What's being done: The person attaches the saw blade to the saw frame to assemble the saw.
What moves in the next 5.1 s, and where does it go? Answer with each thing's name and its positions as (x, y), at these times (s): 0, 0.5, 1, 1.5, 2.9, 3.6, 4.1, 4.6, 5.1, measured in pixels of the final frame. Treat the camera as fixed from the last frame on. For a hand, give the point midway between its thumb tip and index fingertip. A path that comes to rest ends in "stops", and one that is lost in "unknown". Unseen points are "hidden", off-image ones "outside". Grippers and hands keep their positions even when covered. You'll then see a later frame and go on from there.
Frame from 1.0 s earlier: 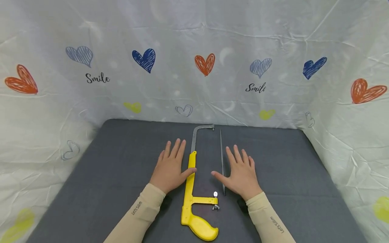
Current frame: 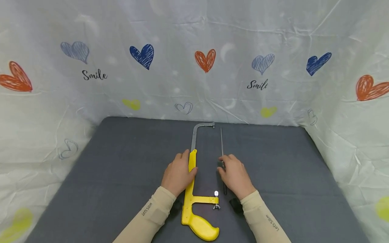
right hand: (207, 163) (213, 170) (215, 172) (214, 172) (210, 166) (205, 166) stops

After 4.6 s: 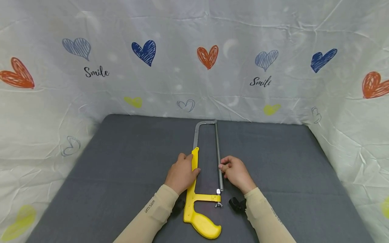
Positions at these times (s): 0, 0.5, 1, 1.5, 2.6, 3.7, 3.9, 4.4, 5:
left hand: (184, 162) (184, 161) (184, 161) (185, 160) (183, 173) (183, 182) stops
right hand: (207, 163) (208, 164) (207, 164) (206, 164) (205, 173) (208, 195) (209, 198) (208, 200) (205, 201)

